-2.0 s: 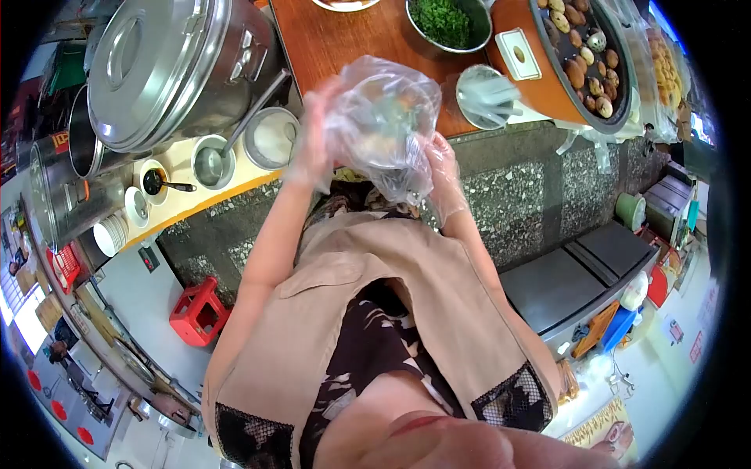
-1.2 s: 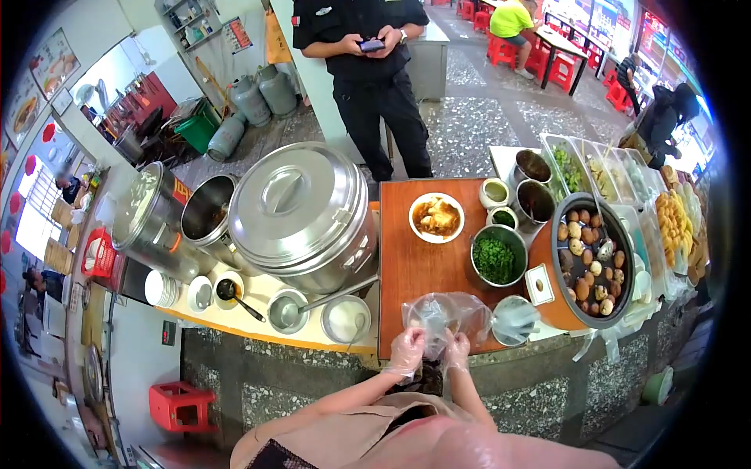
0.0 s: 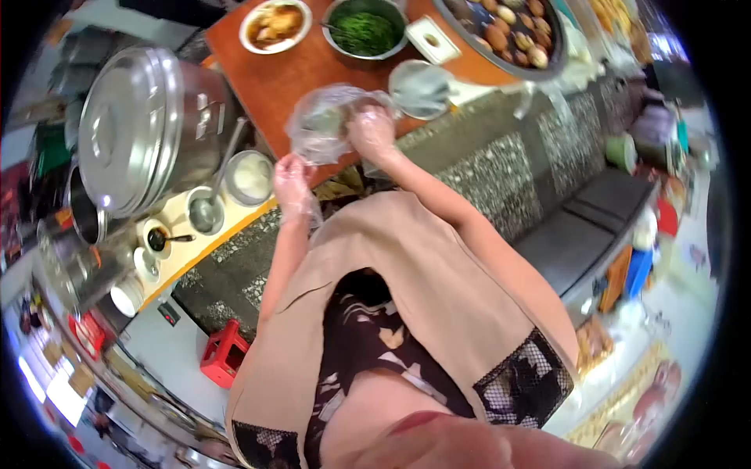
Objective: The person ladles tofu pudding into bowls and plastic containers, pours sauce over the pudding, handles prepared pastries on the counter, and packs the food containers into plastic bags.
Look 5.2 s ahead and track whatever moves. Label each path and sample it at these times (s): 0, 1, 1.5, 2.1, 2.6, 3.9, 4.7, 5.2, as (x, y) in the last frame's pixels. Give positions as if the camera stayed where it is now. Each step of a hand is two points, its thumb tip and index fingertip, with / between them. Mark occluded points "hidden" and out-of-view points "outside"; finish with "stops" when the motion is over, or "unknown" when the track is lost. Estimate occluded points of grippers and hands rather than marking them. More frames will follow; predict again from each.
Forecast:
flat metal ladle: (148, 265) (148, 265) (148, 265) (148, 265) (148, 265) (51, 276) (64, 280) (47, 308)
left hand: (297, 158)/(297, 156) (267, 326)/(255, 328) (311, 435)/(312, 440) (327, 462)/(325, 468) outside (72, 335)/(71, 325) (68, 332)/(69, 322) (58, 322)/(59, 319)
right hand: (354, 122)/(357, 119) (177, 280)/(167, 279) (248, 417)/(247, 419) (263, 452)/(263, 452) (204, 402)/(203, 399) (58, 291)/(62, 288) (66, 289)/(67, 290) (46, 316)/(49, 319)

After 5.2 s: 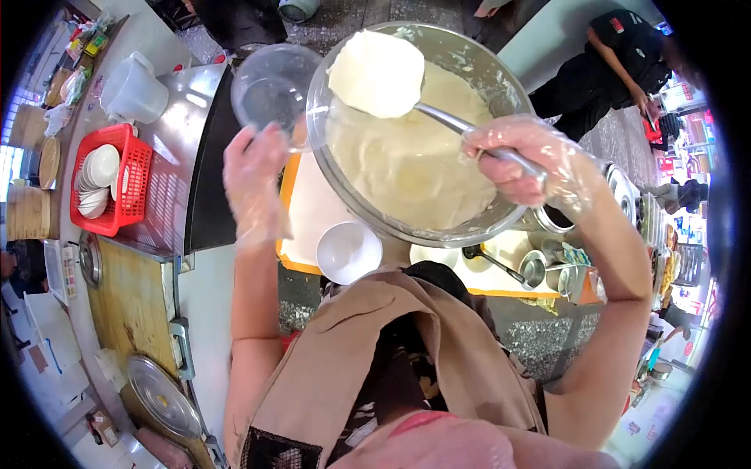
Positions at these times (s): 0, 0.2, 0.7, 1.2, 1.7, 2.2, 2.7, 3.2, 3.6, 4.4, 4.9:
clear round plastic container: (285, 97) (369, 93) (306, 125) (270, 146) (297, 152) (450, 136) (344, 136) (330, 125) (357, 116) (428, 166) (454, 252)
flat metal ladle: (411, 100) (427, 117) (411, 92) (377, 125) (452, 142) (539, 158) (477, 97) (417, 80) (448, 51) (561, 223) (468, 267)
left hand: (274, 135)/(252, 128) (346, 119)/(342, 115) (277, 161)/(282, 144) (237, 187)/(247, 168) (257, 188)/(270, 168) (413, 154)/(420, 144) (303, 166)/(311, 151) (293, 154)/(305, 141) (320, 151)/(325, 136) (380, 187)/(387, 166) (422, 269)/(439, 245)
right hand: (477, 134)/(473, 153) (489, 160)/(488, 181) (445, 147)/(455, 160) (404, 164)/(419, 177) (504, 178)/(519, 198) (549, 208)/(559, 224) (477, 121)/(481, 132) (422, 108)/(427, 118) (496, 89)/(498, 111) (536, 270)/(538, 268) (454, 284)/(453, 294)

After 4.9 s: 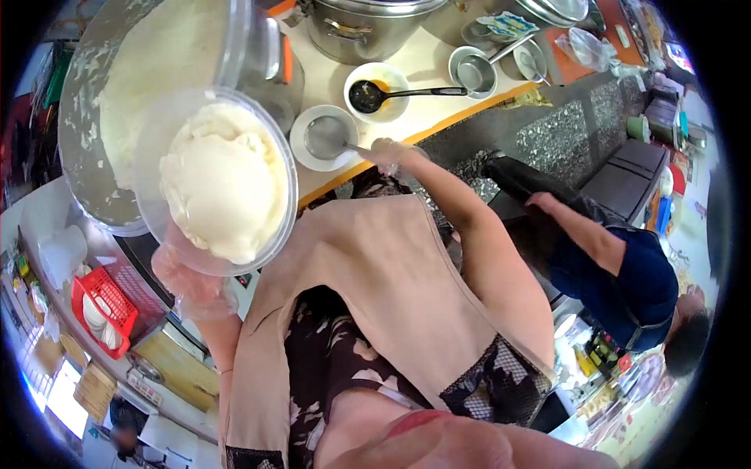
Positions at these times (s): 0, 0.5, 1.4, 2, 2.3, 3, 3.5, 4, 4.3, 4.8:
clear round plastic container: (217, 181) (318, 150) (371, 47) (369, 9) (369, 1) outside outside outside outside (571, 61)
flat metal ladle: (332, 140) (364, 131) stops
black sauce ladle: (387, 95) (402, 87) outside outside outside outside outside outside (427, 89) (528, 49)
left hand: (167, 252)/(186, 197) (304, 188)/(295, 164) (354, 84)/(338, 60) (345, 44)/(344, 30) (346, 32)/(346, 18) (346, 23)/(345, 15) (344, 20)/(345, 16) (341, 18)/(346, 14) (350, 19)/(353, 12) (577, 74)/(555, 58)
right hand: (363, 155)/(376, 164) (474, 94)/(477, 88) outside outside outside outside outside (566, 69)/(569, 60) (478, 118)/(482, 117) (565, 81)/(552, 87)

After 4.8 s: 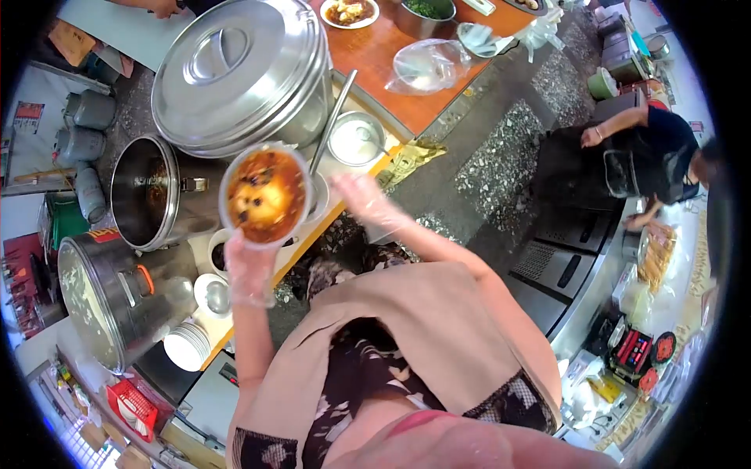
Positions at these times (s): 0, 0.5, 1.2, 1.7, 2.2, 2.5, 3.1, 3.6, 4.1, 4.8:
clear round plastic container: (266, 195) (410, 62) (377, 39) (364, 44) stops
left hand: (241, 233)/(253, 204) (373, 81)/(380, 80) (368, 53)/(367, 52) (361, 57)/(354, 57) (385, 61)/(398, 70) (433, 41)/(428, 42) (441, 81)/(419, 50) outside (526, 180)/(537, 175) (578, 275)/(585, 279)
right hand: (335, 180)/(335, 191) (450, 49)/(439, 48) (393, 22)/(383, 27) (375, 27)/(366, 31) (402, 37)/(411, 55) (435, 25)/(431, 28) (424, 60)/(426, 48) (490, 74)/(483, 83) (559, 389)/(555, 388) (500, 453)/(499, 455)

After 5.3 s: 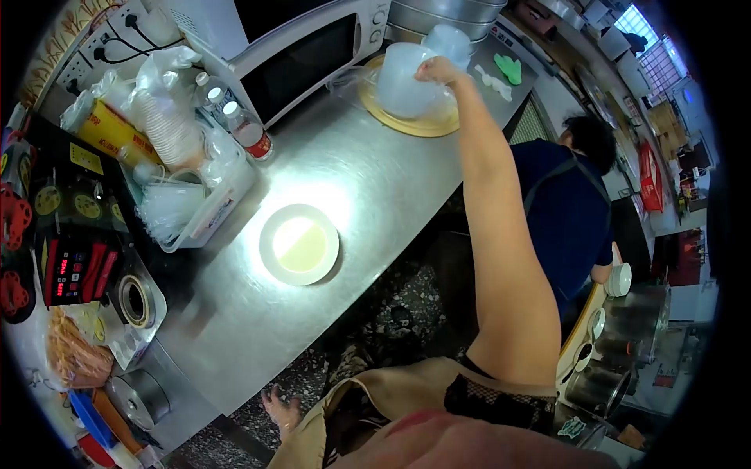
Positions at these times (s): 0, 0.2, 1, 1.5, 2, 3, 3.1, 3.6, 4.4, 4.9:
left hand: (297, 400)/(276, 388) (298, 395)/(282, 383) outside outside outside outside outside outside outside outside
right hand: (417, 78)/(418, 76) (417, 61)/(423, 63) outside outside outside outside outside outside outside outside

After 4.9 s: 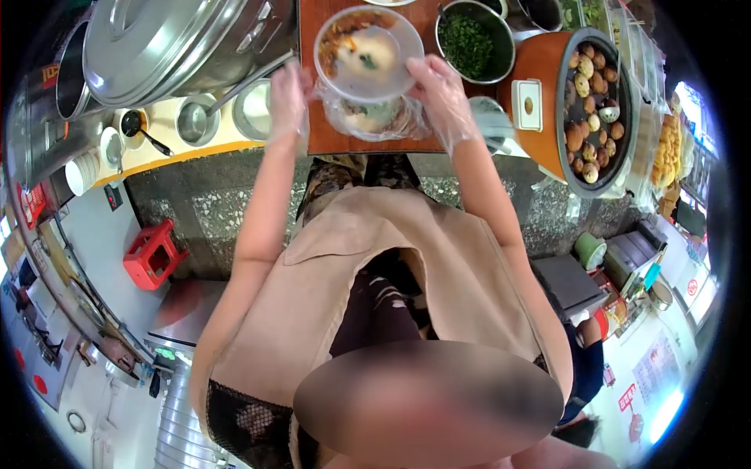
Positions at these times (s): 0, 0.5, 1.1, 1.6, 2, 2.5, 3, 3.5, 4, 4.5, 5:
clear plastic bag: (371, 117) (367, 102) (389, 109) (388, 109) (385, 108) (373, 108) (370, 109) (382, 96) (379, 83) (375, 84) (358, 41)
clear round plastic container: (367, 55) (374, 114) (380, 106) (380, 106) (380, 106) (380, 106) (380, 106) (380, 106) (380, 106) (371, 89) (353, 42)
clear round plastic lid: (367, 52) (374, 114) (380, 106) (380, 106) (380, 106) (380, 106) (380, 106) (380, 106) (380, 106) (371, 88) (353, 40)
clear plastic spoon: hidden hidden hidden hidden (493, 144) (422, 140) hidden hidden hidden hidden hidden
left hand: (297, 60)/(310, 73) (329, 125)/(325, 126) (375, 151)/(372, 145) (373, 151)/(371, 144) (368, 151)/(365, 144) (340, 149)/(339, 144) (334, 157)/(334, 150) (367, 96)/(375, 96) (403, 111)/(401, 107) (385, 134)/(386, 124) (331, 131)/(328, 113)
right hand: (412, 65)/(410, 75) (404, 127)/(407, 138) (483, 150)/(490, 149) (487, 151)/(490, 148) (497, 149)/(496, 147) (432, 145)/(436, 141) (402, 116)/(428, 106) (426, 100)/(416, 112) (429, 80)/(420, 95) (388, 68)/(378, 74) (372, 42)/(372, 33)

